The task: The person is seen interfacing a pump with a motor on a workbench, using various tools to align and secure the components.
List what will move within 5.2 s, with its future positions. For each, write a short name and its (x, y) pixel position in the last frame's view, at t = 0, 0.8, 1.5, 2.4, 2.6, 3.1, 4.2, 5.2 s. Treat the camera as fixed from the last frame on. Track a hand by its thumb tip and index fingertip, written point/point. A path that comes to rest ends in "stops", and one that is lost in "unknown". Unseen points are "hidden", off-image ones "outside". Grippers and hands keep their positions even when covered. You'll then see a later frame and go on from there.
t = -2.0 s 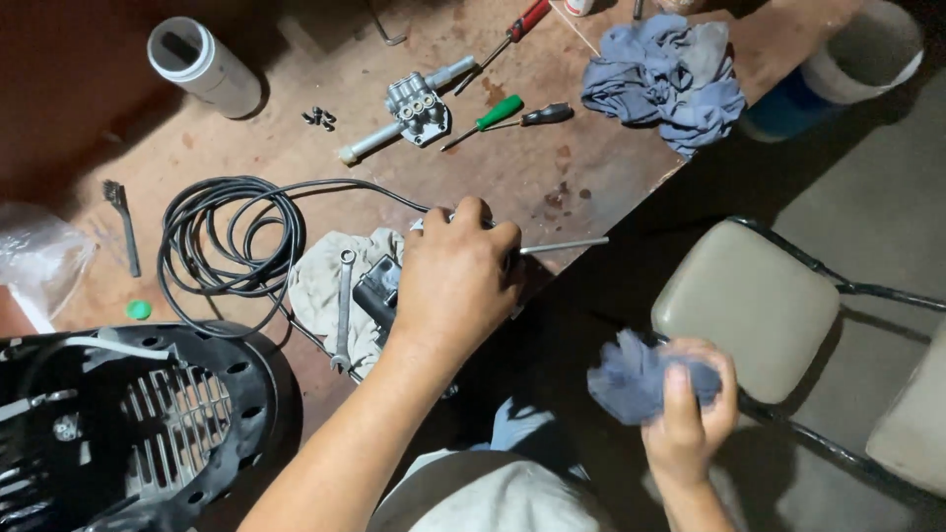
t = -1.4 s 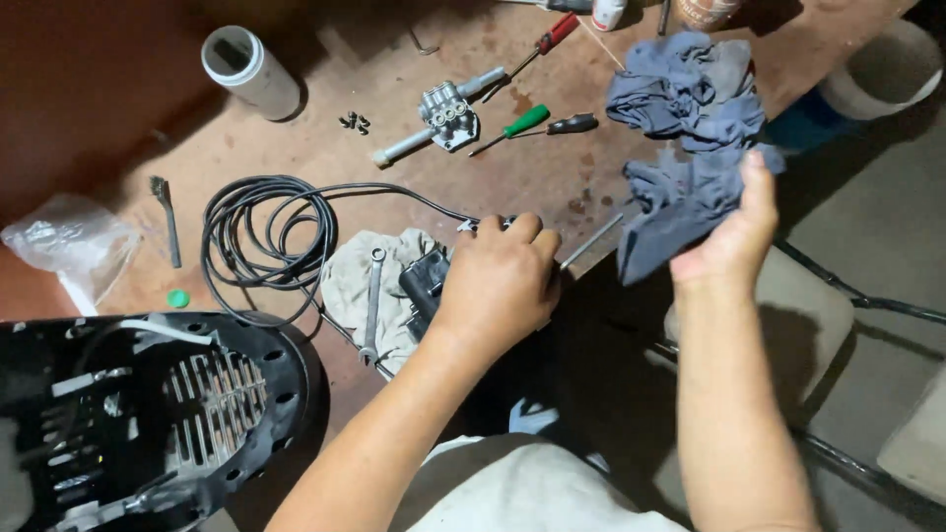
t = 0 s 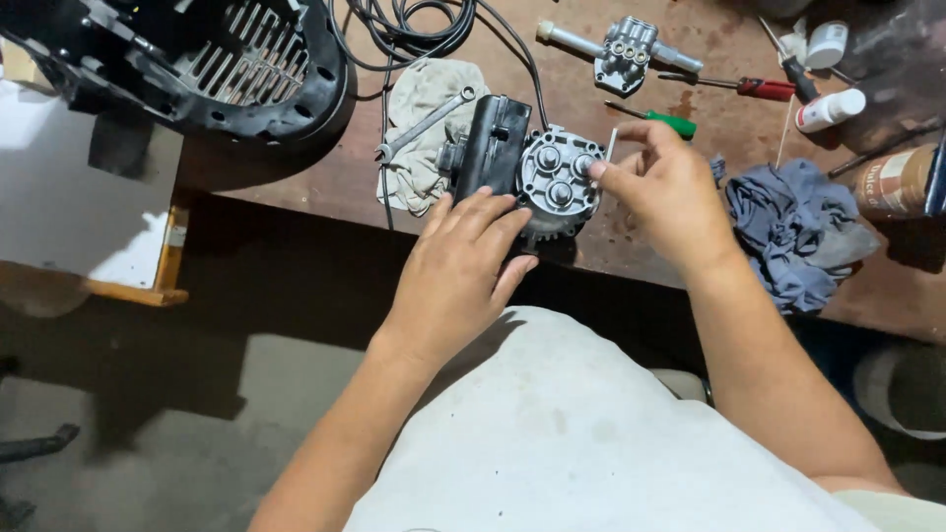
small dark blue rag: (683, 172) (670, 202) stops
motor and pump assembly with black box: (532, 170) (534, 170) (553, 169) (538, 169) (529, 169) (474, 162) (511, 164) (534, 150)
silver hex key: (609, 152) (631, 173) (717, 173) (603, 206) (581, 209) (554, 214) (581, 205) (598, 94)
left hand: (531, 263)/(529, 212) (588, 221)/(575, 199) (598, 203)/(586, 206) (528, 152)/(516, 136) (537, 166)/(525, 144) (473, 202)/(463, 190) (509, 223)/(497, 189) (551, 196)/(539, 157)
right hand: (598, 169)/(614, 133) (597, 136)/(605, 134) (626, 189)/(624, 187) (613, 218)/(613, 225) (619, 223)/(625, 236) (616, 214)/(625, 253) (637, 216)/(642, 199) (613, 146)/(608, 133)

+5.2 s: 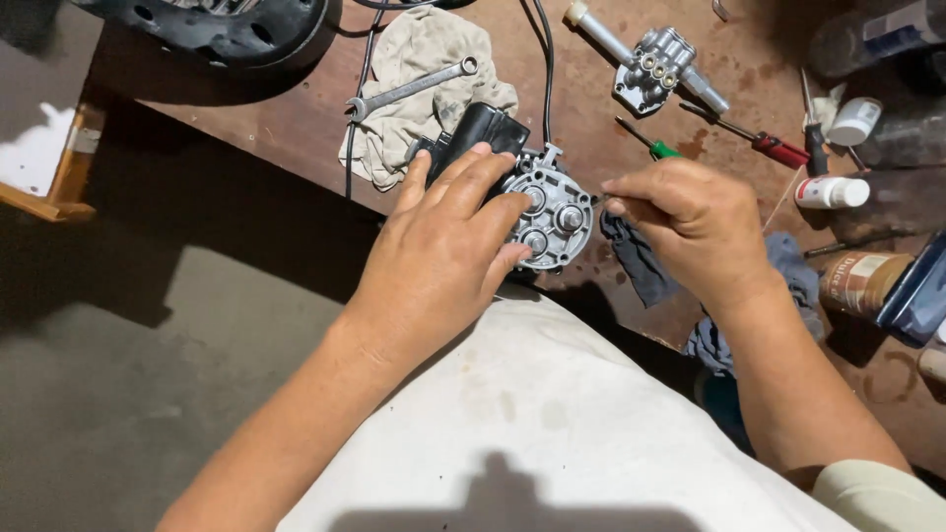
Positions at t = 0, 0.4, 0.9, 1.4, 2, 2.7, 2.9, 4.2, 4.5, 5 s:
motor and pump assembly with black box: (517, 195) (515, 193) (514, 191) (513, 192) (509, 194) (511, 200) (512, 197) (499, 187) (508, 194) (515, 202)
silver hex key: (603, 197) (598, 198) (593, 195) (593, 201) (591, 190) (597, 187) (615, 157) (528, 241) (544, 200) (578, 114)
left hand: (524, 252)/(521, 206) (541, 251)/(528, 191) (547, 244)/(531, 192) (547, 242)/(532, 188) (543, 241)/(528, 184) (547, 244)/(534, 185) (547, 242)/(535, 187) (538, 257)/(505, 230) (524, 251)/(509, 231) (530, 162)/(524, 159)
right hand: (607, 206)/(606, 190) (604, 198)/(606, 193) (602, 201)/(615, 201) (596, 204)/(648, 222) (593, 203)/(632, 192) (601, 191)/(587, 188) (601, 189)/(589, 110) (553, 234)/(536, 235) (617, 205)/(605, 190) (594, 102)/(605, 82)

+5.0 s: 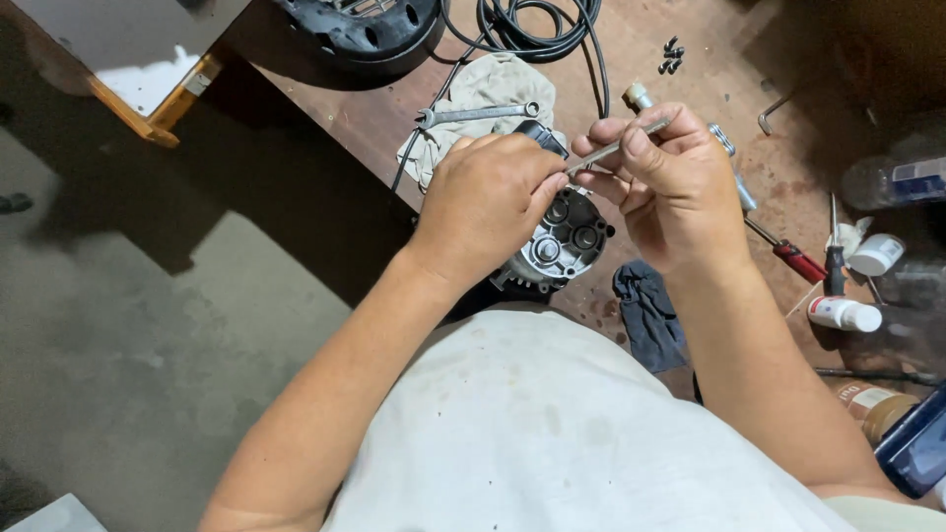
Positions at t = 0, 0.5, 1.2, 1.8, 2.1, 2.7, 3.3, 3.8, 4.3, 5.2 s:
motor and pump assembly with black box: (541, 214) (537, 215) (539, 219) (531, 220) (517, 200) (536, 214) stops
silver hex key: (613, 148) (602, 173) (586, 187) (584, 200) (583, 207) (581, 219) (578, 220) (570, 226) hidden hidden
left hand: (563, 179)/(559, 177) (564, 174)/(551, 179) (548, 172)/(534, 187) (423, 151)/(426, 117) (455, 208)/(470, 189) (554, 190)/(566, 158) (559, 178)/(570, 175) (570, 169)/(548, 173) (566, 187)/(547, 190) (478, 214)/(484, 228)
right hand: (629, 138)/(642, 127) (611, 173)/(607, 186) (606, 201)/(608, 211) (469, 185)/(474, 164) (521, 266)/(539, 243) (586, 262)/(607, 229) (588, 266)/(599, 255) (573, 263)/(587, 263) (585, 227)/(590, 198) (620, 247)/(610, 233)

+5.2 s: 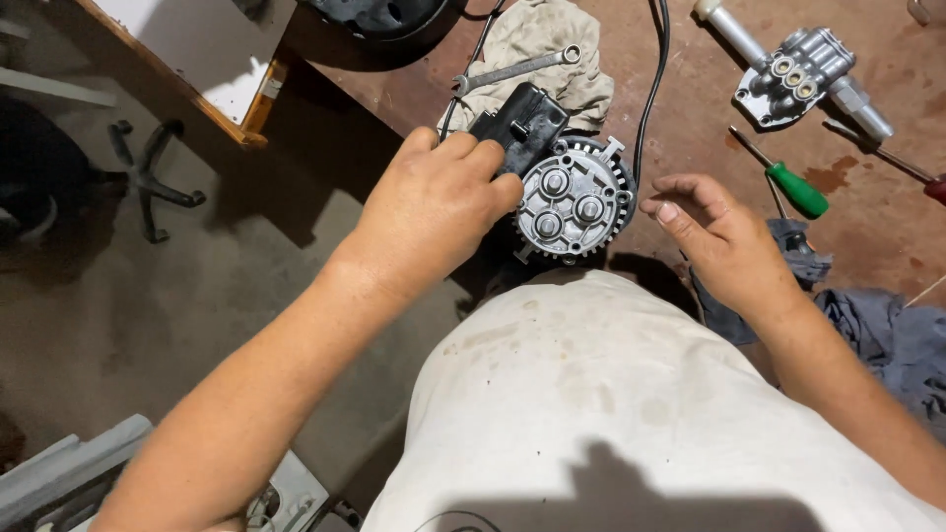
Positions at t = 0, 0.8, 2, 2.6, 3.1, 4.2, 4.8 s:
motor and pump assembly with black box: (547, 180) (547, 180) (540, 185) (535, 173) (535, 173) (558, 153) (556, 164)
silver hex key: hidden (472, 193) (502, 210) (474, 172) (478, 184) (505, 194) (515, 193)
left hand: (479, 193)/(484, 208) (445, 246)/(472, 248) (486, 220)/(470, 235) (492, 194)/(496, 188) (491, 199)/(496, 207) (526, 201)/(506, 202) (523, 210)/(527, 212)
right hand: (663, 211)/(655, 193) (666, 208)/(659, 191) (637, 225)/(626, 205) (623, 177)/(611, 144) (478, 202)/(472, 161) (476, 209)/(495, 198) (488, 165)/(514, 181)

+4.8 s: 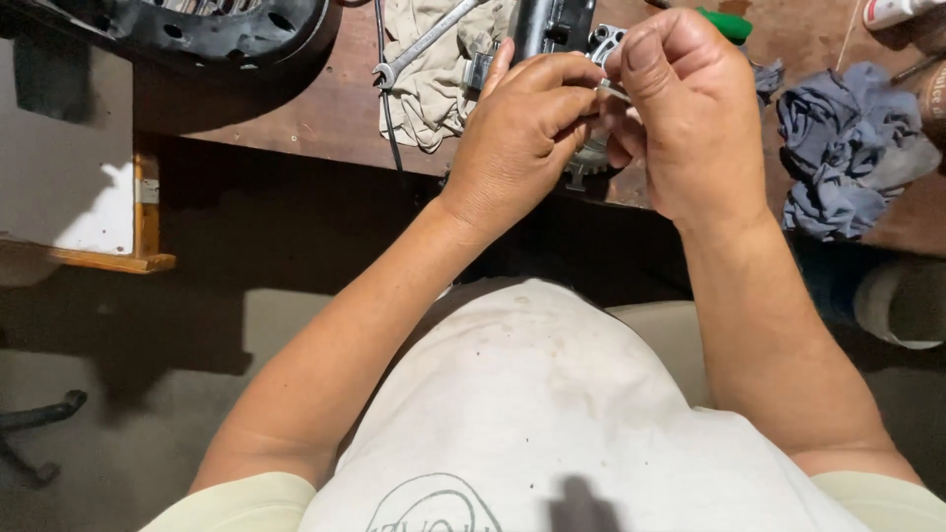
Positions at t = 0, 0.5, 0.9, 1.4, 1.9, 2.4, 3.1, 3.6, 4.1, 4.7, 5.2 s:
motor and pump assembly with black box: (579, 74) (587, 86) (602, 85) (607, 84) (602, 78) (603, 81) (608, 77) (584, 67) (583, 87) (585, 80) (570, 80)
silver hex key: (613, 90) (612, 100) (609, 101) (616, 74) (642, 95) (598, 104) (598, 100) (582, 93) (739, 14) (705, 46) (705, 46)
black bolt: hidden hidden hidden hidden hidden hidden hidden hidden hidden (586, 174) (585, 131)
left hand: (601, 119)/(605, 118) (585, 117)/(603, 102) (628, 113)/(575, 111) (646, 127)/(596, 102) (619, 125)/(623, 119) (622, 115)/(605, 120) (640, 118)/(595, 109) (601, 114)/(580, 107) (571, 135)/(564, 132) (553, 189)/(559, 195) (594, 158)/(587, 120)
right hand: (635, 37)/(622, 68) (640, 98)/(629, 75) (719, 58)/(705, 60) (693, 96)/(699, 87) (685, 99)/(686, 85) (686, 100)/(687, 87) (689, 93)/(693, 77) (597, 121)/(601, 70) outside (689, 31)/(689, 13) (598, 110)/(591, 97)

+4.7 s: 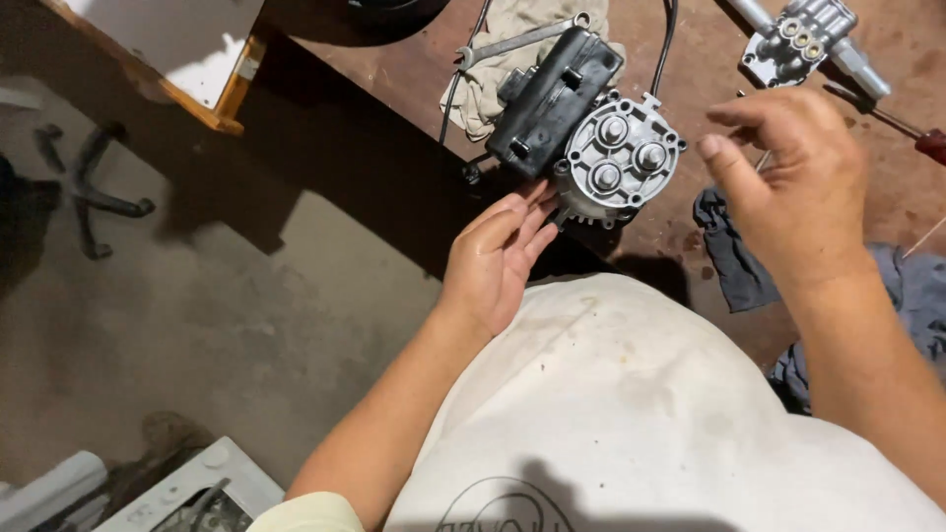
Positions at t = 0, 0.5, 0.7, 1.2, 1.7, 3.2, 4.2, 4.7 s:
black bolt: (556, 216) (568, 177) (573, 161) (572, 164) (573, 168) (632, 203) (844, 197) hidden
left hand: (524, 214)/(522, 221) (569, 205)/(582, 170) (557, 226)/(566, 232) (550, 202)/(563, 201) (548, 174)/(553, 198) (606, 206)/(604, 197) (847, 217)/(841, 197) (674, 281)/(675, 250)
right hand: (710, 133)/(717, 117) (581, 163)/(578, 148) (582, 158)/(576, 143) (598, 167)/(580, 152) (602, 168)/(593, 153) (652, 212)/(653, 190) (833, 199)/(843, 169) (920, 33)/(927, 29)

